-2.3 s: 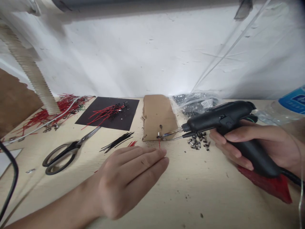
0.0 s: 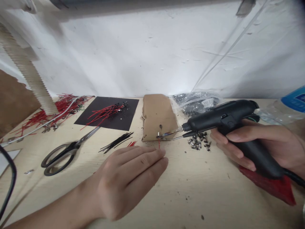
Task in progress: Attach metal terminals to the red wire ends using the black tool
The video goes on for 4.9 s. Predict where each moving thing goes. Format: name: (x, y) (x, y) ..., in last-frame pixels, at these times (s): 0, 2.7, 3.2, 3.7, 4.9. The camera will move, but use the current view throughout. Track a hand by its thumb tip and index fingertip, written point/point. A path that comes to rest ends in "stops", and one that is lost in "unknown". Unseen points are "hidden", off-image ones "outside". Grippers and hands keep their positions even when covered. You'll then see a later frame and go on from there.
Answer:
black soldering gun: (231, 120) (233, 113) (232, 113) (233, 112) (236, 111)
small metal terminal: (158, 135) hidden hidden (163, 131) (160, 134)
right hand: (225, 137)/(227, 145) (226, 127)/(224, 135) (227, 128)/(225, 136) (227, 127)/(227, 136) (227, 126)/(225, 133)

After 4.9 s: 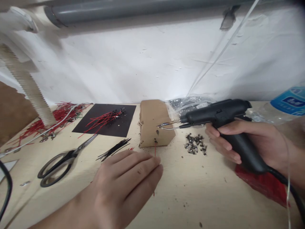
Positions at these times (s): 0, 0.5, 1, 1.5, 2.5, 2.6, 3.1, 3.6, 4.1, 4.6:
red wire: (155, 153) (156, 154) (157, 156) (158, 158) (158, 158) (158, 158) (164, 170) stops
left hand: (153, 181)/(166, 172) (156, 180)/(167, 173) (161, 181)/(169, 177) (162, 185)/(170, 179) (162, 183)/(169, 178) (163, 186)/(170, 180) (165, 180)/(171, 179) (159, 174)/(165, 167) (159, 177)/(165, 169) (154, 167)/(163, 159)

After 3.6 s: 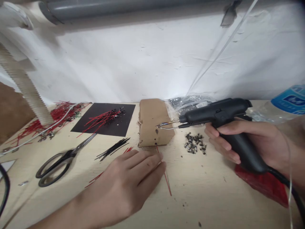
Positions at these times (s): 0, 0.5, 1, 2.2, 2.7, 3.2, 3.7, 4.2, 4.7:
red wire: (164, 171) (164, 171) (164, 171) (163, 171) (163, 172) (163, 172) (151, 171) (161, 172) (160, 172)
left hand: (158, 174)/(164, 167) (158, 176)/(164, 169) (153, 166)/(163, 158) (147, 152)/(156, 143) (149, 150)/(157, 142) (150, 148)/(159, 144) (151, 148)/(159, 145) (152, 147)/(158, 145) (152, 148)/(160, 141)

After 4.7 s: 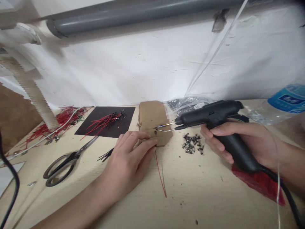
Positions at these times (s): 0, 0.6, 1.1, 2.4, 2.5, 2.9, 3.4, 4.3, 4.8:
black soldering gun: (220, 118) (220, 118) (220, 117) (221, 117) (221, 117) (222, 117) (222, 117) (229, 115) (229, 116)
left hand: (150, 149)/(158, 142) (124, 134)/(121, 132) (123, 146)/(119, 146) (123, 142)/(120, 151) (123, 142)/(121, 150) (123, 140)/(120, 149) (123, 139)/(121, 146) (119, 125)/(120, 126) (127, 139)/(133, 132)
right hand: (211, 131)/(211, 139) (210, 131)/(212, 139) (211, 130)/(211, 138) (212, 129)/(211, 136) (212, 130)/(211, 137) (211, 129)/(215, 138) (213, 129)/(213, 137) (225, 118)/(222, 125) (220, 113)/(218, 125)

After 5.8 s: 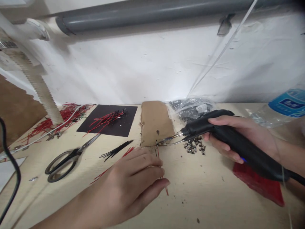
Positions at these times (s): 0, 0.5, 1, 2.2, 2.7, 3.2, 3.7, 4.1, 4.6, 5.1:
left hand: (163, 183)/(170, 180) (163, 184)/(171, 180) (163, 184)/(171, 182) (163, 185)/(168, 182) (163, 185)/(170, 182) (163, 183)/(170, 182) (162, 184)/(169, 182) (163, 183)/(169, 180) (162, 177)/(169, 176) (162, 176)/(168, 174)

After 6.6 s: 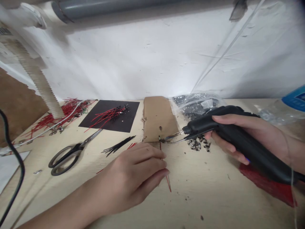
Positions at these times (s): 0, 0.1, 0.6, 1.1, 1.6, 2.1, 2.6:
black soldering gun: (231, 128) (231, 128) (232, 128) (232, 128) (232, 127) (232, 127) (236, 124)
right hand: (212, 117)/(209, 137) (211, 117)/(208, 136) (212, 117)/(210, 137) (211, 117)/(209, 137) (212, 115)/(210, 135) (212, 115)/(210, 135) (218, 112)/(211, 133)

